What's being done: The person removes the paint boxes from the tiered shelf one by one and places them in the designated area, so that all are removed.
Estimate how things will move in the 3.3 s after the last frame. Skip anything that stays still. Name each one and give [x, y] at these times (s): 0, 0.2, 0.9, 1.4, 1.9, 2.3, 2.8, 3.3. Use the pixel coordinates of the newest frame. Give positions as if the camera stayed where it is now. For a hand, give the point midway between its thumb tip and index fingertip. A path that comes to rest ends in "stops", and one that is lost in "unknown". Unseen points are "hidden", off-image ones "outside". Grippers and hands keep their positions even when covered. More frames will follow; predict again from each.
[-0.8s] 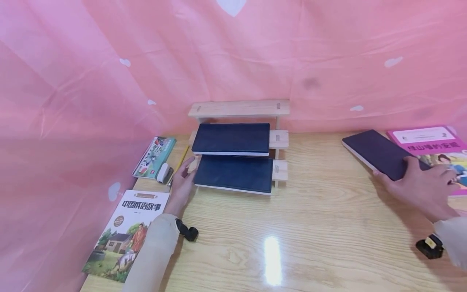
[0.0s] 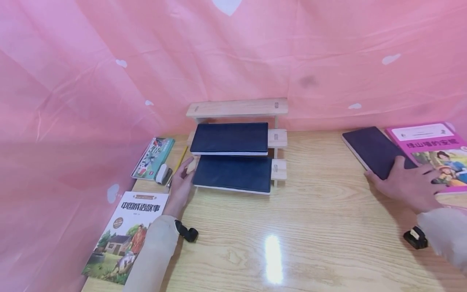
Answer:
right hand: [395, 167] [393, 167] [379, 140] [326, 130] [280, 136] [264, 142] [255, 142] unknown

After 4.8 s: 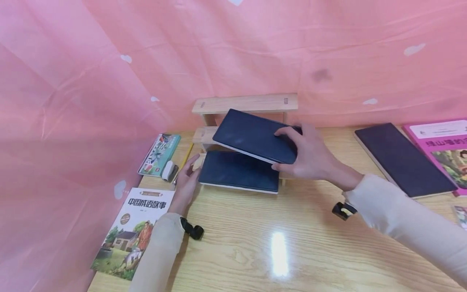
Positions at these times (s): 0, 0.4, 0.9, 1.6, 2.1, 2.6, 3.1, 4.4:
dark navy flat paint box: [259, 140] [290, 144] [328, 151] [356, 160] [351, 164] [345, 165] [340, 165] [341, 166]
right hand: [282, 151] [313, 158] [349, 170] [376, 177] [373, 180] [365, 179] [359, 177] [349, 174]

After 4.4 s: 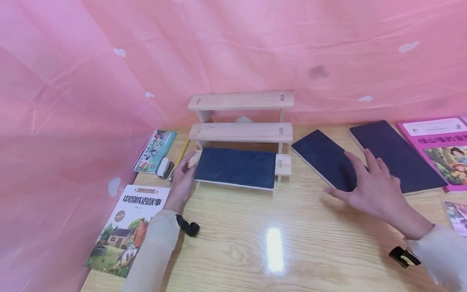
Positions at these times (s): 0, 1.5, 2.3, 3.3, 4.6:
dark navy flat paint box: [236, 168] [235, 167] [237, 168] [290, 188] hidden
right hand: [344, 171] [253, 173] [257, 178] [315, 202] unknown

